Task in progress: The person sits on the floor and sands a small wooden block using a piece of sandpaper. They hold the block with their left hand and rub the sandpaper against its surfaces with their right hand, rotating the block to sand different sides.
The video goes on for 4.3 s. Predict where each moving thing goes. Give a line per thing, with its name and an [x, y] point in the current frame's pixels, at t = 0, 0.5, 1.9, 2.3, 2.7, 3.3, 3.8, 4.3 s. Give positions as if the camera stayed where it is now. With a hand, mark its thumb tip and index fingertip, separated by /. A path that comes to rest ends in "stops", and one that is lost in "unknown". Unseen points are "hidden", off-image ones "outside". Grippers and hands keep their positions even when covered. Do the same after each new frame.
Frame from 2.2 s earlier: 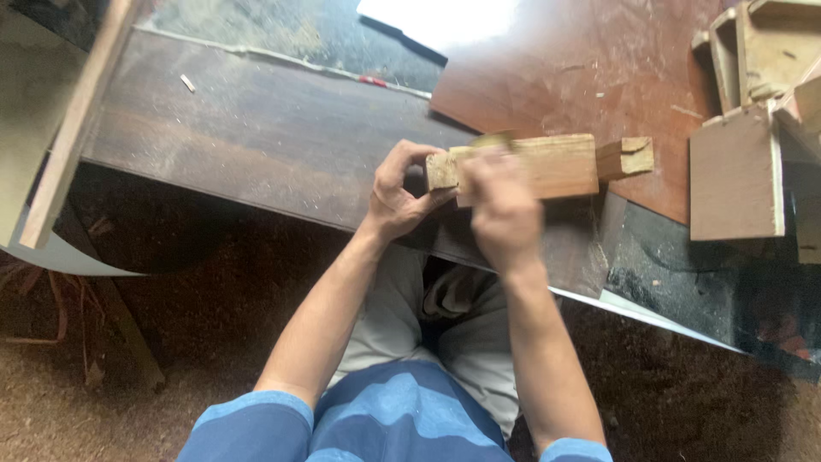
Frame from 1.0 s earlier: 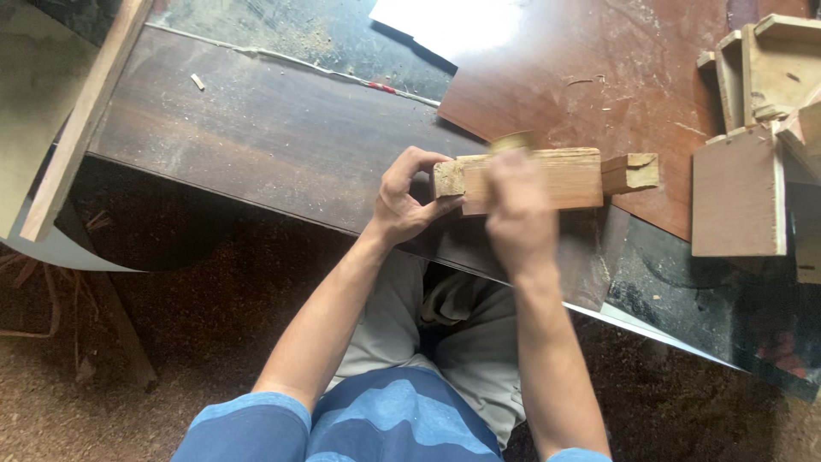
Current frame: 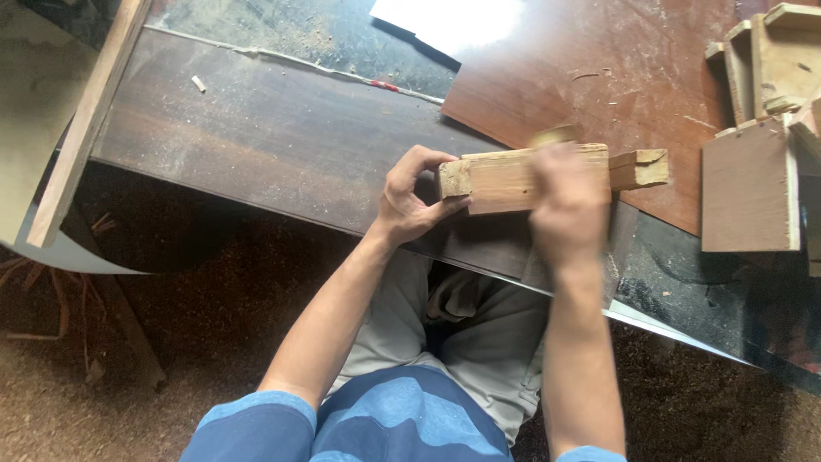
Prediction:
wooden block with two posts: [536, 177] [539, 176] [536, 168] [527, 169] [532, 170] [536, 168] [538, 169] [548, 165]
yellow sandpaper piece: [554, 139] [572, 160] [560, 138] [545, 140] [556, 134] [537, 130] [581, 115] [518, 136]
right hand: [543, 167]/[525, 147] [572, 198]/[559, 169] [553, 156]/[548, 137] [549, 160]/[544, 141] [553, 149]/[548, 135] [547, 136]/[547, 132] [564, 131]/[561, 127] [536, 149]/[534, 133]

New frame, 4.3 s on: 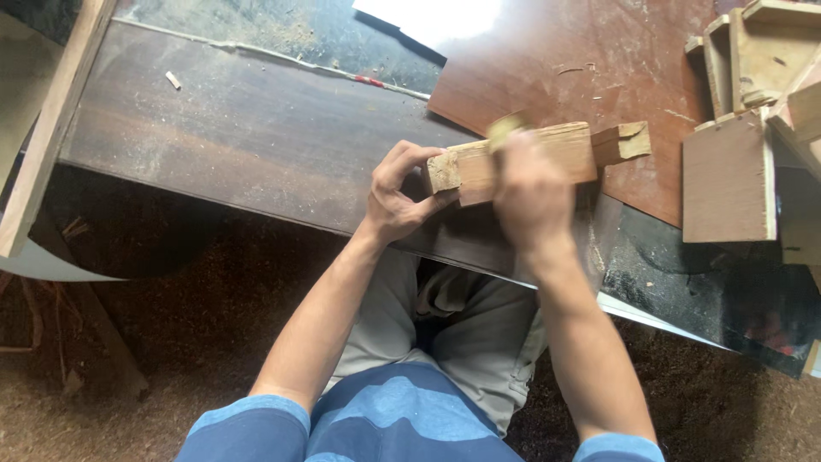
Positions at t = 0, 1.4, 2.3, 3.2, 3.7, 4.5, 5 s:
yellow sandpaper piece: [507, 131] [503, 129] [481, 163] [544, 143] [496, 173] [529, 170] [565, 160]
right hand: [524, 143]/[523, 128] [513, 155]/[515, 134] [507, 167]/[497, 154] [531, 170]/[527, 162] [514, 198]/[502, 193] [532, 196]/[521, 184] [559, 182]/[553, 170]

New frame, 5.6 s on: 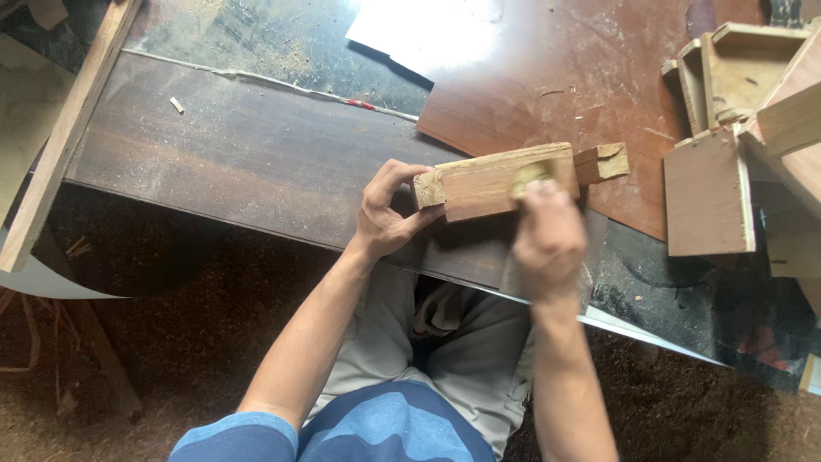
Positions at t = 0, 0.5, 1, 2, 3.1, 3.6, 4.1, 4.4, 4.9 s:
yellow sandpaper piece: [532, 178] [545, 177] [490, 189] [479, 188] [563, 178] [525, 171] [464, 190] [521, 170] [464, 198]
right hand: [530, 200]/[523, 191] [535, 198]/[533, 187] [507, 210]/[496, 201] [490, 204]/[482, 197] [536, 211]/[532, 199] [520, 202]/[510, 186] [502, 205]/[484, 197] [525, 196]/[509, 183] [489, 209]/[472, 202]

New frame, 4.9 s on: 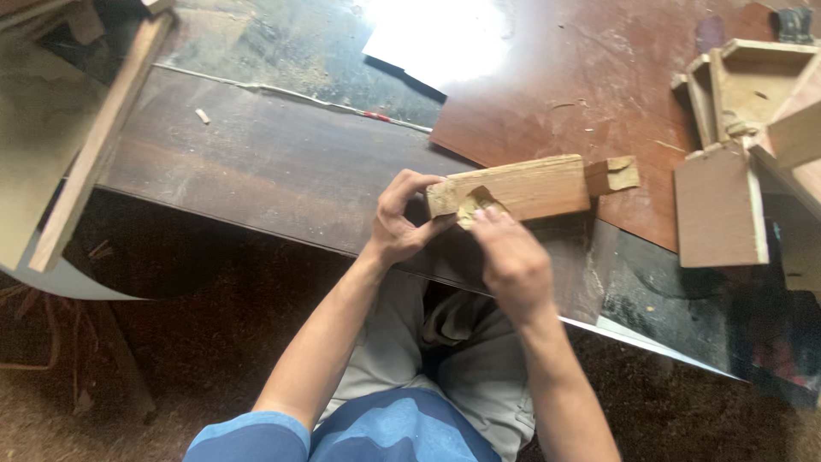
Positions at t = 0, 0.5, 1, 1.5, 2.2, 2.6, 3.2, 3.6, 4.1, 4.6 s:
wooden block with two posts: [530, 187] [527, 189] [529, 186] [527, 189] [528, 181] [527, 186] [523, 185] [526, 192] [543, 185] [549, 186]
yellow sandpaper piece: [476, 207] [412, 222] [440, 185] [423, 197] [434, 179] [422, 204] [420, 206] [488, 198] [560, 202] [568, 242]
left hand: [457, 214]/[444, 178] [455, 219]/[439, 177] [457, 221]/[439, 187] [449, 208]/[437, 182] [459, 212]/[441, 184] [459, 210]/[446, 177] [456, 208]/[443, 180] [441, 228]/[433, 187] [492, 260]/[475, 240] [545, 126]/[526, 71]
right hand: [501, 217]/[484, 210] [443, 236]/[430, 228] [452, 201]/[443, 193] [442, 217]/[422, 202] [456, 197]/[446, 192] [452, 209]/[434, 205] [449, 206]/[439, 207] [511, 208]/[495, 201] [577, 229]/[573, 216] [572, 273]/[573, 263]

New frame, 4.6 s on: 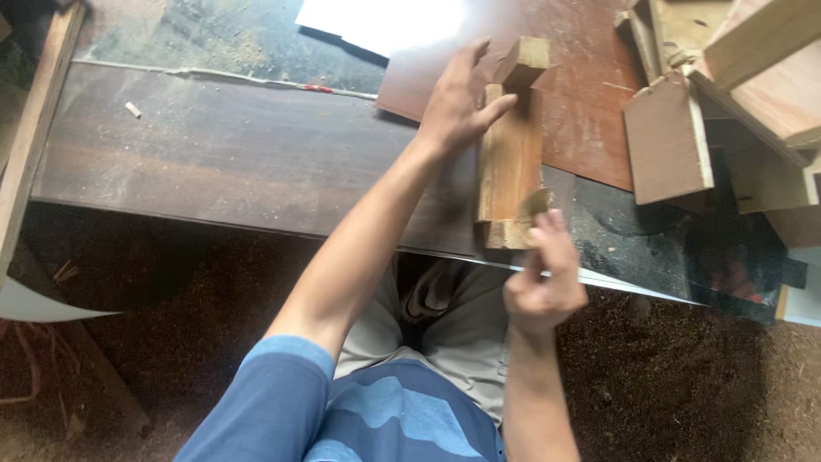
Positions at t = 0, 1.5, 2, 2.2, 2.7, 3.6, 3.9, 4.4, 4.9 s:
wooden block with two posts: [512, 154] [495, 138] stops
yellow sandpaper piece: [535, 208] [525, 190] [531, 187] [554, 175] [522, 191] [518, 196] [527, 188] [550, 174] [522, 189]
left hand: [510, 97]/[486, 42] [509, 131]/[506, 116] stops
right hand: [541, 239]/[540, 228] [547, 199]/[537, 195] [559, 204]/[548, 191] [568, 200]/[554, 190] [545, 204]/[533, 194] [549, 213]/[530, 200] [552, 204]/[540, 193] [555, 191]/[551, 185] [552, 201]/[533, 191]

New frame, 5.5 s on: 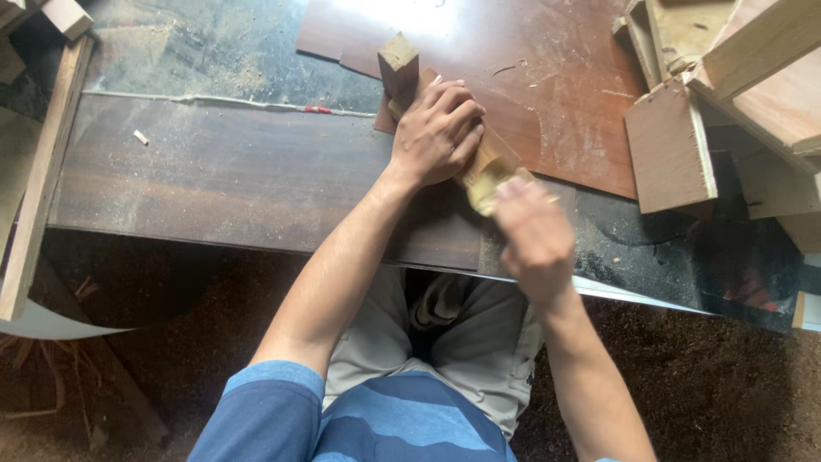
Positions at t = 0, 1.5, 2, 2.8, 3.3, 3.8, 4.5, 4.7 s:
yellow sandpaper piece: [490, 187] [508, 186] [529, 181] [515, 198] [483, 195] [511, 172] [495, 206] [516, 187]
right hand: [523, 199]/[509, 187] [530, 196]/[523, 185] [548, 200]/[531, 193] [544, 203]/[526, 195] [514, 203]/[500, 198] [534, 188]/[524, 179] [533, 206]/[516, 202] [547, 205]/[530, 196]

